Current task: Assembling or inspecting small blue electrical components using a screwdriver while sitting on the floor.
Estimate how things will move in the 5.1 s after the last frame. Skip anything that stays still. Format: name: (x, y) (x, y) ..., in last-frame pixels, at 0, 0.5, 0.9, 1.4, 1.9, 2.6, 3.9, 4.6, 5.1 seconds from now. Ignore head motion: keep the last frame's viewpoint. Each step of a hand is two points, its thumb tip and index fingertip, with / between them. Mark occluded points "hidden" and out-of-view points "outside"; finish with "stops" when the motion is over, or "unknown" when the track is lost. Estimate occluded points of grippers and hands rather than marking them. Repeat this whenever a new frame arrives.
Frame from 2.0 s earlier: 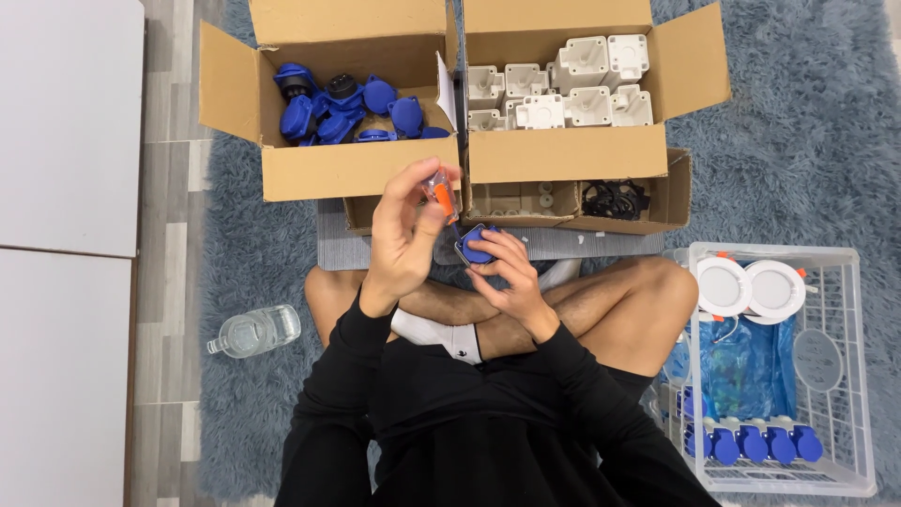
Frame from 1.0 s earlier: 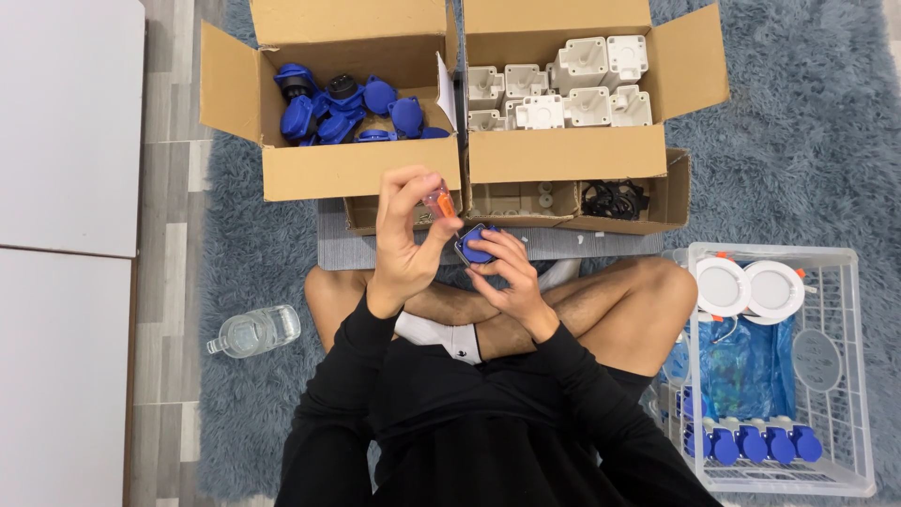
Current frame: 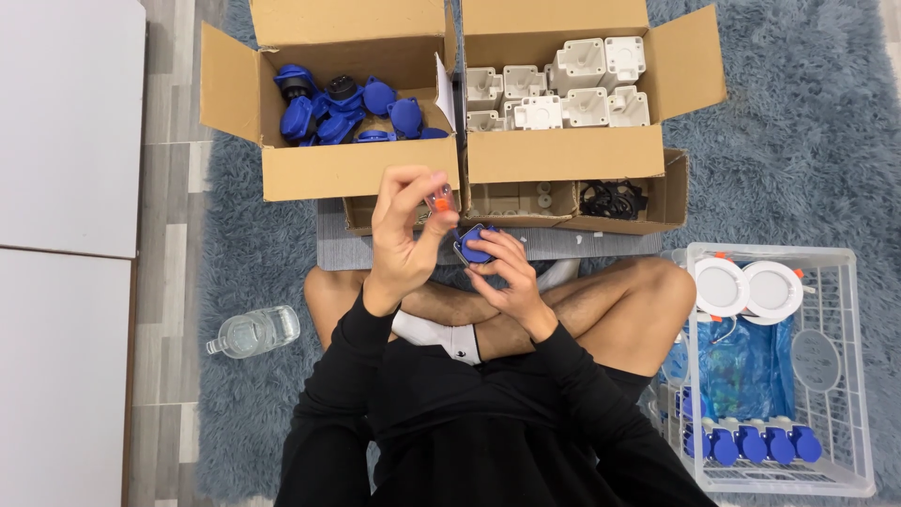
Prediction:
orange-handled screwdriver: (442, 206) (440, 214) (440, 214) (422, 298) (458, 330) (493, 361) stops
assembled blue socket with white housing: (476, 245) (476, 246) (473, 250) (472, 242) (468, 240) (512, 304) (493, 314) stops
left hand: (456, 214)/(445, 171) (421, 205)/(438, 165) (450, 216)/(428, 159) (428, 305)/(427, 276) (465, 335)/(480, 326) (448, 335)/(451, 325) (478, 312)/(479, 288) (489, 326)/(482, 286) (474, 315)/(487, 290)
right hand: (466, 267)/(471, 268) (465, 267)/(471, 267) (463, 272)/(469, 272) (470, 268)/(474, 271) (466, 264)/(474, 249) (511, 320)/(520, 288) (489, 341)/(503, 292) stops

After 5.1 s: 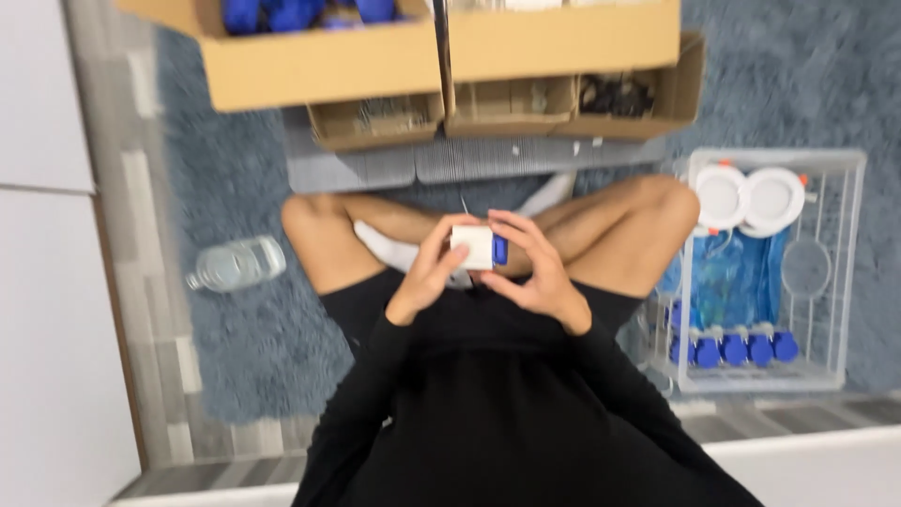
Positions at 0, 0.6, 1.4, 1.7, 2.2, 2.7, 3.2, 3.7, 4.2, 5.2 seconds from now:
assembled blue socket with white housing: (479, 248) (485, 233) (479, 248) (485, 253) (478, 268) (490, 260) (491, 267) (485, 269) (487, 270) (491, 273)
left hand: (465, 248)/(478, 221) (481, 261)/(476, 208) (459, 235)/(471, 214) (478, 271)/(473, 226) (469, 258)/(478, 233) (483, 286)/(473, 229) (486, 288)/(483, 240) (480, 279)/(474, 236) (493, 293)/(484, 250) (476, 285)/(480, 248)
right hand: (480, 275)/(492, 225) (489, 254)/(495, 208) (480, 280)/(484, 236) (481, 285)/(497, 225) (478, 295)/(484, 244) (488, 290)/(498, 233) (490, 297)/(499, 237) (490, 296)/(496, 244) (510, 268)/(496, 238) (491, 297)/(495, 255)

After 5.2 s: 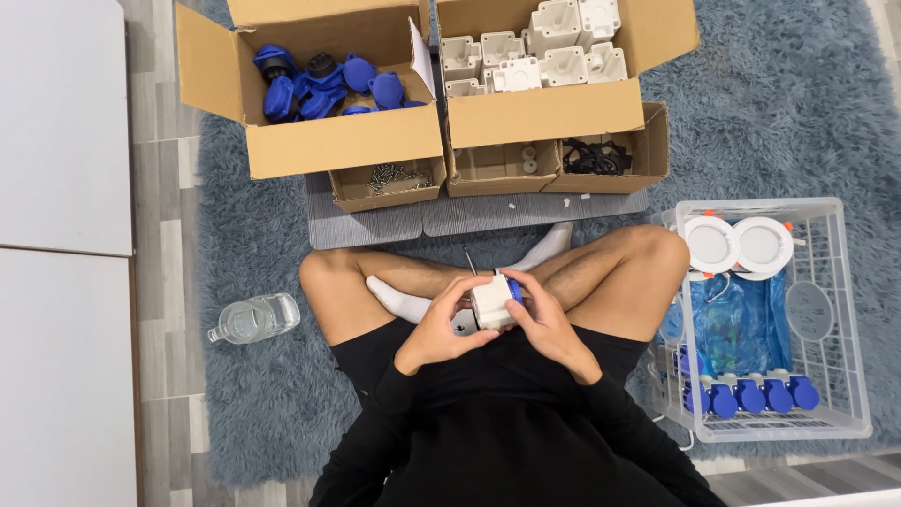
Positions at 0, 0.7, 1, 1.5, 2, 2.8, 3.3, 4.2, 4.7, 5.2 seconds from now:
assembled blue socket with white housing: (496, 301) (497, 301) (498, 298) (535, 286) (824, 328) (702, 355) (704, 356) (711, 359) stops
blue socket with flip lid: (386, 89) (386, 89) (386, 89) (386, 89) (386, 89) (386, 89) (386, 89) (386, 89) (386, 89) (378, 70)
left hand: (482, 313)/(484, 278) (480, 312)/(478, 273) (487, 313)/(482, 267) (511, 320)/(499, 269) (482, 300)/(484, 286) (494, 418)/(506, 414) (489, 412)/(502, 410) (416, 179)/(422, 168) (351, 80)/(353, 42) (371, 85)/(376, 50)
right hand: (496, 324)/(498, 283) (499, 315)/(500, 279) (495, 322)/(497, 278) (530, 310)/(536, 267) (813, 343)/(846, 320) (694, 353)/(695, 337) (665, 276)/(680, 253) (606, 236)/(628, 222) (611, 236)/(620, 226) (612, 235)/(620, 227)

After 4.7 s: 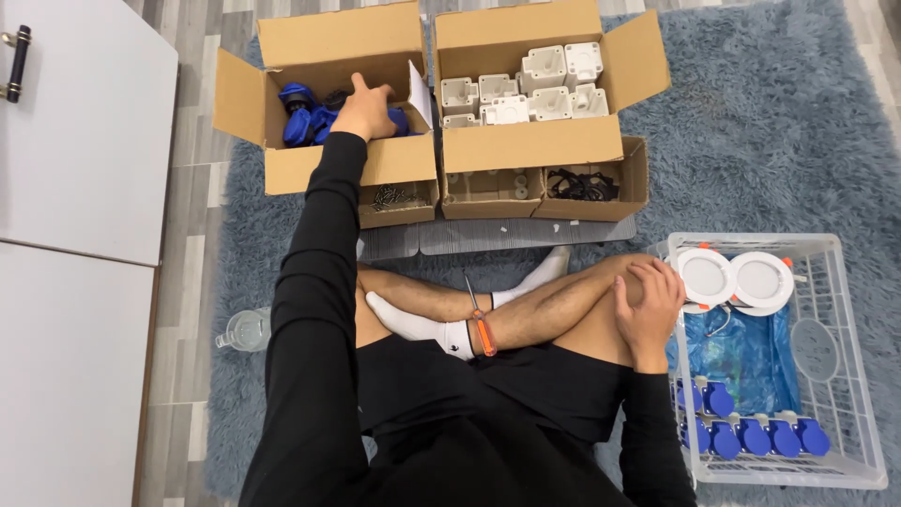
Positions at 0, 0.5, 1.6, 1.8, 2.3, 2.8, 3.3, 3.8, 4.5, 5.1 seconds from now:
blue socket with flip lid: (397, 121) (403, 117) (462, 251) (464, 249) (471, 243) (477, 243) stops
black rubber gasket: hidden hidden hidden hidden hidden (586, 181) (548, 238) (506, 300) (488, 307) (490, 306)
left hand: (384, 130)/(388, 99) (400, 134)/(407, 106) (484, 266)/(484, 262) (486, 262)/(486, 261) (491, 261)/(490, 259) (484, 262)/(493, 260) (478, 259)/(481, 255) (495, 295)/(500, 290) (486, 310)/(486, 297) (481, 310)/(483, 306)
right hand: (619, 278)/(628, 268) (620, 277)/(628, 269) (575, 182)/(590, 197) (576, 178)/(594, 195) (572, 179)/(589, 193) (595, 190)/(592, 174) (601, 220)/(605, 213) (514, 292)/(514, 284) (506, 306)/(503, 299) (501, 311)/(500, 305)

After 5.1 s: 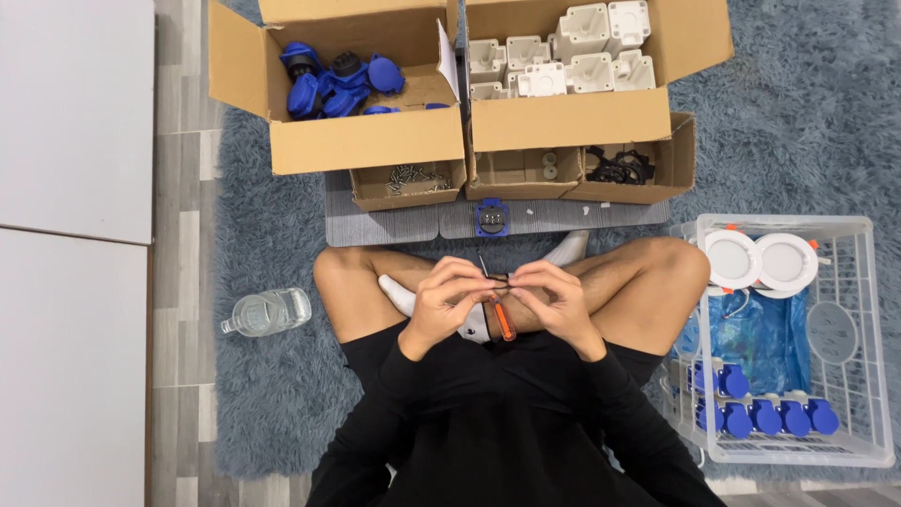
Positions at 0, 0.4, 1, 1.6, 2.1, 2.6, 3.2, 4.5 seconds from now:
black rubber gasket: (500, 283) (498, 284) (497, 282) (495, 275) (493, 238) stops
left hand: (491, 288)/(493, 284) (487, 285)/(493, 283) (484, 287)/(486, 279) (480, 275)/(485, 277) (480, 244)/(482, 244) (480, 236)/(483, 236) (481, 240)/(481, 244) (494, 251)/(471, 219)
right hand: (510, 287)/(509, 282) (514, 285)/(511, 281) (511, 288)/(509, 283) (508, 279)/(508, 273) (507, 240)/(506, 237) (510, 236)/(506, 232) (507, 240)/(505, 239) (505, 241)/(501, 243)

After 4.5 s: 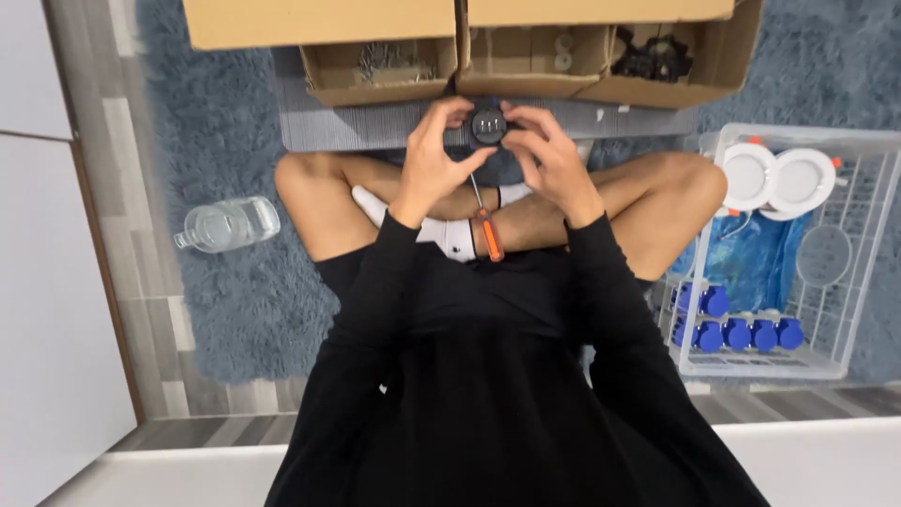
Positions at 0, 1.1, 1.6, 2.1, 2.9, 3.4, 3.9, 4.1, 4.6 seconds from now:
blue socket with flip lid: (487, 125) (473, 163) (455, 191) (424, 187) (487, 231) (476, 231) (431, 214) (440, 220) (445, 223)
black rubber gasket: (487, 130) (473, 167) (456, 192) (420, 187) hidden hidden hidden hidden hidden
white plastic socket housing: outside outside outside (604, 113) (511, 229) (482, 223) (443, 211) (453, 215) (456, 218)
left hand: (493, 150)/(468, 108) (486, 177)/(470, 130) (472, 217)/(447, 163) (448, 213)/(419, 145) (499, 254)/(496, 210) (487, 244)/(481, 181) (450, 208)/(446, 177) (463, 216)/(461, 181) (467, 215)/(465, 186)
right hand: (509, 138)/(503, 141) outside outside (585, 170)/(616, 66) (490, 248)/(492, 198) (474, 251)/(484, 205) (507, 114)/(504, 70) (489, 43)/(498, 57) (490, 24)/(520, 50)

